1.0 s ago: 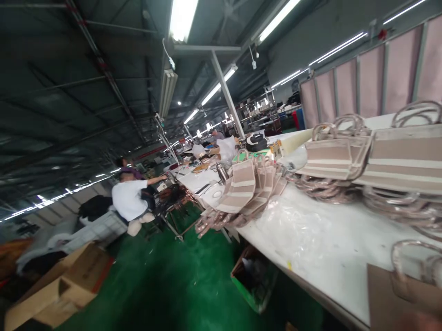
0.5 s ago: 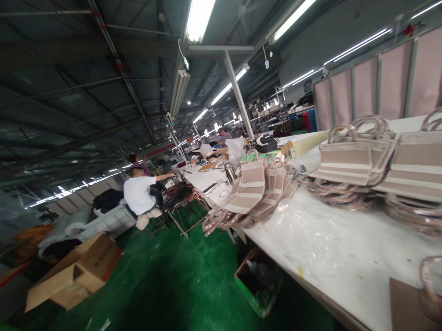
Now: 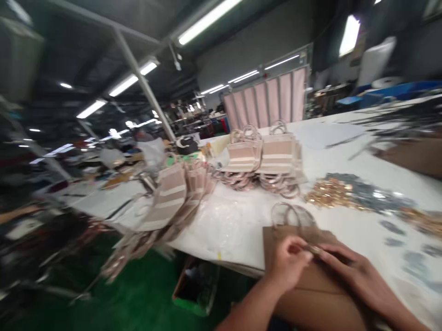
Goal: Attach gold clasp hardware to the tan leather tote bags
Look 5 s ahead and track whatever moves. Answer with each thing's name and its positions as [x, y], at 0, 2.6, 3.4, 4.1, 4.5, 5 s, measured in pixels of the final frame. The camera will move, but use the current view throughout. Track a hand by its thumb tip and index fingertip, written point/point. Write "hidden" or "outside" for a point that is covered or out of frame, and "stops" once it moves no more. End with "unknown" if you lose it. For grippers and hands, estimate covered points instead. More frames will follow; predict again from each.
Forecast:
tan leather tote bag: [319, 290] [356, 277] [397, 291] outside outside [327, 320]
left hand: [313, 256]/[306, 248] [369, 316]/[354, 273] outside/[378, 294] outside outside [251, 237]/[256, 226]
right hand: [322, 255]/[320, 252] [388, 265]/[384, 268] [408, 261]/[402, 268] [373, 300]/[365, 292] outside outside/[417, 304]

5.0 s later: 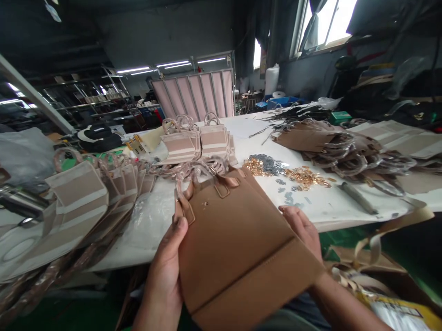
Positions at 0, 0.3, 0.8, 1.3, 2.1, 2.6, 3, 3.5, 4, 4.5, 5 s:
tan leather tote bag: [242, 248] [238, 231] [256, 234] [254, 233] [257, 235] [255, 236] [255, 236] [256, 237] [258, 239] stops
left hand: [184, 216]/[192, 207] [201, 200]/[200, 192] [237, 207]/[235, 201] [241, 209]/[238, 205] [241, 207]/[244, 206] [241, 207]/[245, 207] [241, 207]/[244, 205] [241, 207]/[245, 209] [241, 207]/[245, 209] stops
right hand: [286, 209]/[281, 216] [283, 223]/[277, 230] [274, 213]/[270, 208] [255, 205]/[255, 204] [256, 205]/[254, 204] [253, 207]/[251, 207] [252, 208]/[250, 207] [253, 208]/[249, 210] [253, 211]/[250, 213] stops

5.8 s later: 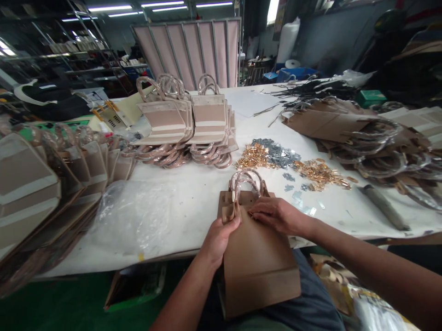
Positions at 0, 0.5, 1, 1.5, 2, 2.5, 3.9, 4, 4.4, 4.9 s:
tan leather tote bag: [258, 257] [262, 251] [262, 251] [257, 253] [264, 249] [266, 264] [252, 290] [252, 291] [254, 294] [256, 295]
square gold clasp lock: [249, 213] [251, 211] [251, 212] [247, 214] [259, 222] [255, 223] [255, 230] [257, 231] hidden hidden
slotted gold clasp piece: hidden hidden hidden hidden hidden hidden [205, 263] [205, 264] [211, 272] [211, 268]
left hand: [241, 218]/[244, 218] [243, 215]/[245, 214] [242, 214]/[245, 214] [242, 213]/[244, 211] [246, 221]/[237, 208] [237, 217]/[234, 218] [223, 236]/[226, 224] [222, 237]/[225, 224] [226, 244]/[227, 229] [228, 242]/[231, 233]
right hand: [255, 215]/[250, 220] [257, 213]/[254, 220] [255, 213]/[257, 223] [251, 215]/[250, 219] [311, 189]/[309, 185] [316, 180]/[314, 183] [241, 243]/[241, 244] [243, 245]/[243, 247] [243, 245]/[244, 250] [244, 248]/[239, 246]

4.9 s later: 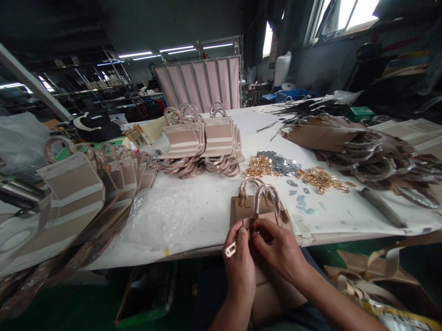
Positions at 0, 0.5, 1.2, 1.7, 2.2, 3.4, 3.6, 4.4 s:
tan leather tote bag: [268, 268] [270, 260] [271, 234] [274, 234] [272, 242] [274, 248] [274, 249] [280, 252]
slotted gold clasp piece: [231, 249] [233, 246] [243, 214] [243, 218] [243, 221] hidden hidden hidden
slotted gold clasp piece: hidden hidden hidden hidden [292, 204] [285, 211] [286, 214] [298, 215]
left hand: [243, 227]/[245, 223] [243, 224]/[244, 218] [242, 210]/[227, 194] [270, 205]/[275, 198] [274, 205]/[271, 206] [274, 220]/[270, 205] [274, 223]/[268, 207] [277, 216]/[275, 210]
right hand: [256, 234]/[252, 232] [251, 224]/[249, 219] [316, 188]/[320, 187] [329, 186]/[329, 190] [295, 201]/[292, 209] [288, 212]/[286, 214] [289, 218]/[285, 219] [293, 221]/[288, 218]

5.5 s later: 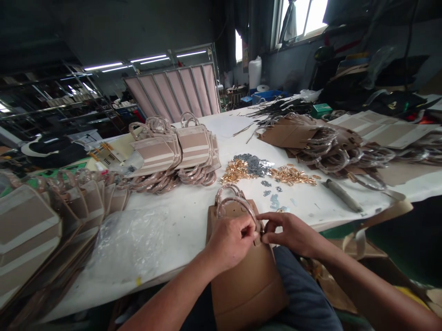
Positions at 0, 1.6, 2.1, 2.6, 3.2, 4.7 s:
tan leather tote bag: [247, 274] [219, 190] [195, 146] [193, 150] stops
tan leather tote bag: hidden [229, 226] [229, 226] [232, 229] [238, 235] [238, 251]
left hand: [253, 234]/[249, 239] [209, 226]/[225, 192] unknown
right hand: [263, 238]/[255, 222] [234, 194]/[231, 178] [193, 121]/[194, 114] [206, 151]/[208, 147] [269, 194]/[267, 195] [223, 220]/[229, 225]

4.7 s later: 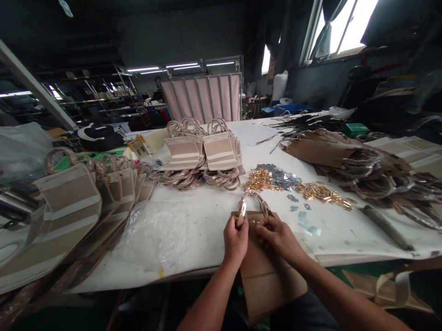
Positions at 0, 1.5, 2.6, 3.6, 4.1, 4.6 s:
tan leather tote bag: [269, 262] [262, 268] [262, 254] [270, 252] [270, 260] [273, 263]
slotted gold clasp piece: [242, 212] [223, 240] [223, 235] [236, 236] [243, 236] hidden
slotted gold clasp piece: hidden hidden hidden hidden [267, 224] [287, 212]
left hand: [245, 220]/[242, 227] [233, 226]/[236, 223] [235, 222]/[234, 220] [265, 214]/[273, 204] [270, 217]/[273, 220] [270, 218]/[266, 213]
right hand: [255, 225]/[258, 232] [243, 233]/[242, 232] [238, 228]/[245, 225] [325, 194]/[323, 200] [271, 228]/[270, 233] [281, 219]/[279, 224]

